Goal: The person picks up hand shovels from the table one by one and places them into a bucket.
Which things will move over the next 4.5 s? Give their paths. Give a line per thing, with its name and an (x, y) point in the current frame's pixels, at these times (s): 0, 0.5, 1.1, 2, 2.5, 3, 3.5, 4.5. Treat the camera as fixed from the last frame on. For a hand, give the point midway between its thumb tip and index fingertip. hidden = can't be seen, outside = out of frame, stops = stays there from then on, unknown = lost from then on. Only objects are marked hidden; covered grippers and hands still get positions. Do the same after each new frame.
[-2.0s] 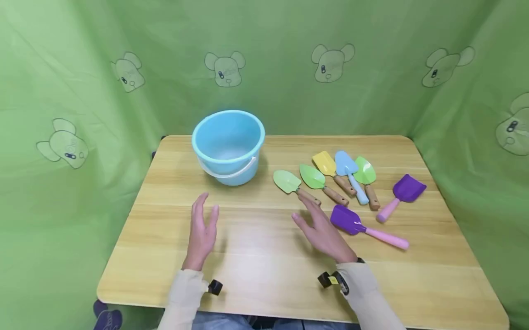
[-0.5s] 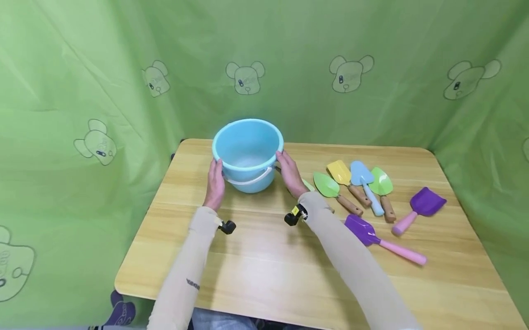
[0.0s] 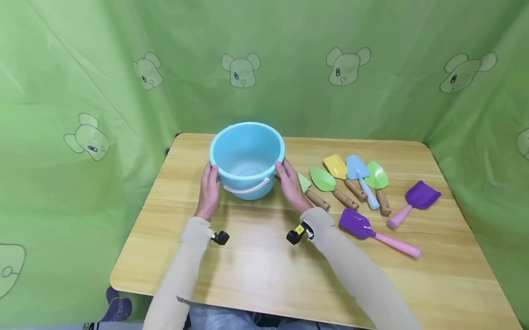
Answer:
light blue bucket: (247, 160) (249, 172) stops
left hand: (229, 160) (229, 170) (229, 171) stops
right hand: (291, 156) (295, 171) (308, 192) (408, 210) (415, 218) (408, 228) (433, 230) (457, 219)

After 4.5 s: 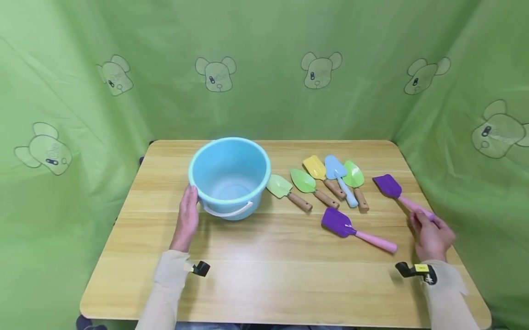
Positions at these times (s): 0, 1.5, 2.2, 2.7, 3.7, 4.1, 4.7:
purple shovel with pink handle: (397, 195) (380, 183) (353, 177) (327, 166) (270, 163) (254, 172) (244, 186)
right hand: (428, 210) (424, 194) (403, 184) (378, 170) (315, 153) (290, 154) (268, 167)

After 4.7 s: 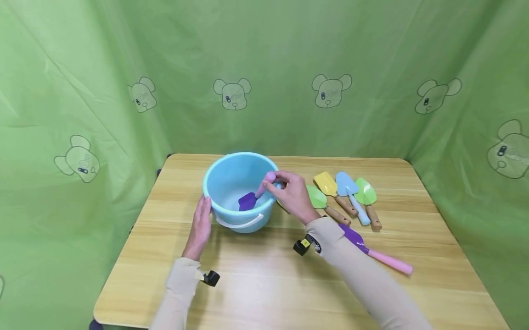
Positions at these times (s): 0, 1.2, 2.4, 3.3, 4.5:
purple shovel with pink handle: (365, 249) (365, 249) (365, 249) (360, 240) (358, 238)
right hand: (278, 180) (282, 178) (368, 225) (397, 254) (407, 255)

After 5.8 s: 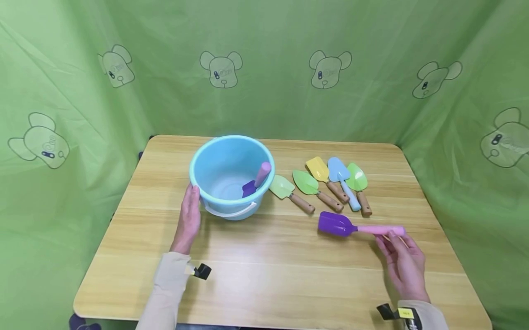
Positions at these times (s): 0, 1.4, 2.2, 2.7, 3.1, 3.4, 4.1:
purple shovel with pink handle: (354, 228) (338, 211) (327, 201) (314, 193) (296, 188) (283, 188) (263, 183)
right hand: (399, 230) (385, 209) (377, 196) (364, 186) (346, 180) (332, 180) (306, 176)

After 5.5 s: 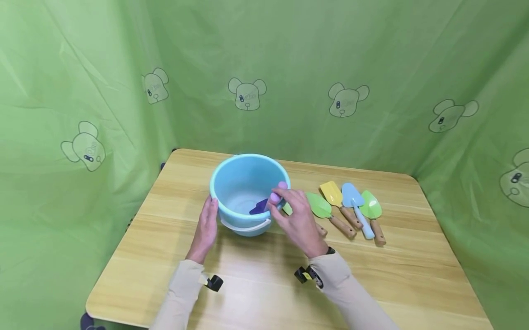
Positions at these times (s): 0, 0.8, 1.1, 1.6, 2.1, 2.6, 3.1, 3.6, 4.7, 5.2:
pointed green trowel with wooden handle: (329, 215) (329, 215) (329, 215) (329, 215) (329, 215) (329, 215) (329, 215) (347, 214) (365, 220) (371, 221)
right hand: (283, 197) (291, 201) (309, 217) (352, 243) (374, 242) (368, 234) (360, 235) (368, 230) (377, 227) (386, 227)

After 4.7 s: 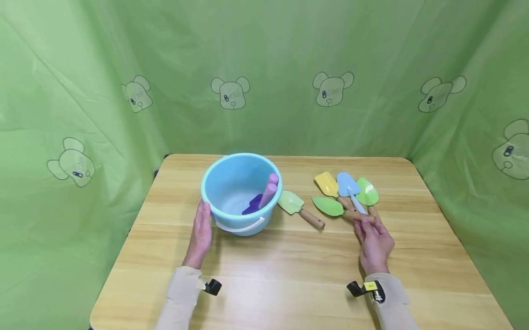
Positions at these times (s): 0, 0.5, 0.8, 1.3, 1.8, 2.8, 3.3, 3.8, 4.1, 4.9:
pointed green trowel with wooden handle: (342, 212) (347, 211) (349, 209) (349, 205) (346, 196) (295, 184) (274, 188) (262, 194) (262, 196) (258, 205)
right hand: (373, 215) (381, 214) (383, 212) (385, 210) (383, 202) (338, 186) (315, 185) (294, 186) (286, 189) (272, 197)

